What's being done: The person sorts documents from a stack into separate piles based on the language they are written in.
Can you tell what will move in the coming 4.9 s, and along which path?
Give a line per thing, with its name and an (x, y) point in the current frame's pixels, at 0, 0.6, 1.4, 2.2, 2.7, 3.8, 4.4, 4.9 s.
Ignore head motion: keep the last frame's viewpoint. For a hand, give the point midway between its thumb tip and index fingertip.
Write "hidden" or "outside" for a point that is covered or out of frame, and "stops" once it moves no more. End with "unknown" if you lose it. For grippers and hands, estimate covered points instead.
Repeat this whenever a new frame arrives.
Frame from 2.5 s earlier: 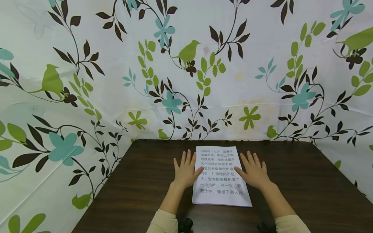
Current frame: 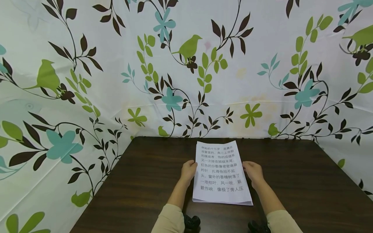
white sheet with Chinese text: (220, 170) (220, 171) (219, 168) (212, 156) (197, 151) (168, 156) (164, 161) (165, 165)
left hand: (193, 164) (195, 171) (194, 173) (186, 164) (170, 159) (139, 164) (136, 168) (137, 171)
right hand: (244, 164) (242, 173) (242, 176) (235, 165) (221, 157) (190, 162) (185, 167) (185, 172)

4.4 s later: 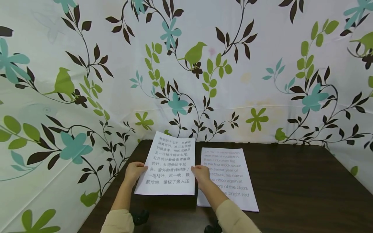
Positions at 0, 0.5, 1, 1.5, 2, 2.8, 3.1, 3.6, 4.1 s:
white sheet with Chinese text: (170, 164) (170, 168) (171, 172) (171, 174) stops
left hand: (142, 170) (144, 173) (145, 177) (146, 179) (143, 179) (140, 175) (143, 169) (153, 162) (164, 158)
right hand: (190, 170) (190, 175) (190, 178) (189, 182) (189, 182) (186, 180) (189, 177) (193, 169) (204, 163)

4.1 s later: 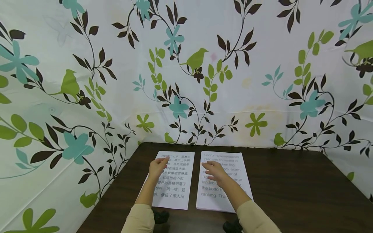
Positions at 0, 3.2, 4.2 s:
left hand: (164, 160) (198, 172) (200, 182)
right hand: (203, 165) (247, 173) (248, 183)

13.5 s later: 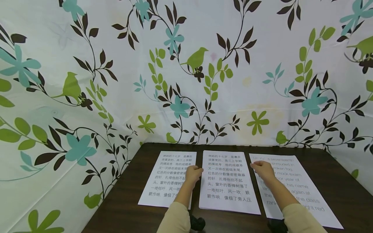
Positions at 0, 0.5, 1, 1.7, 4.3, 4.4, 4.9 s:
white sheet with Chinese text: (227, 179) (227, 179) (227, 180) (227, 179) (220, 169) (218, 168) (210, 164)
left hand: (199, 171) (200, 176) (201, 176) (201, 173) (192, 173) (191, 173) (183, 169)
right hand: (254, 165) (251, 176) (251, 179) (252, 176) unknown

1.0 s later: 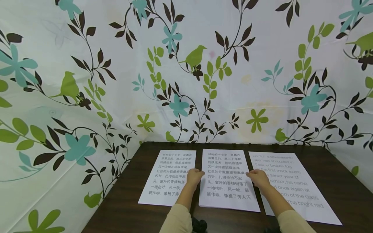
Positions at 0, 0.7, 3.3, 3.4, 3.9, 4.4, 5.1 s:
white sheet with Chinese text: (227, 178) (227, 177) (219, 167) (217, 166) (209, 162) (200, 160) (187, 162)
left hand: (200, 175) (200, 171) (191, 172) (190, 171) (182, 167) (172, 167) (159, 167)

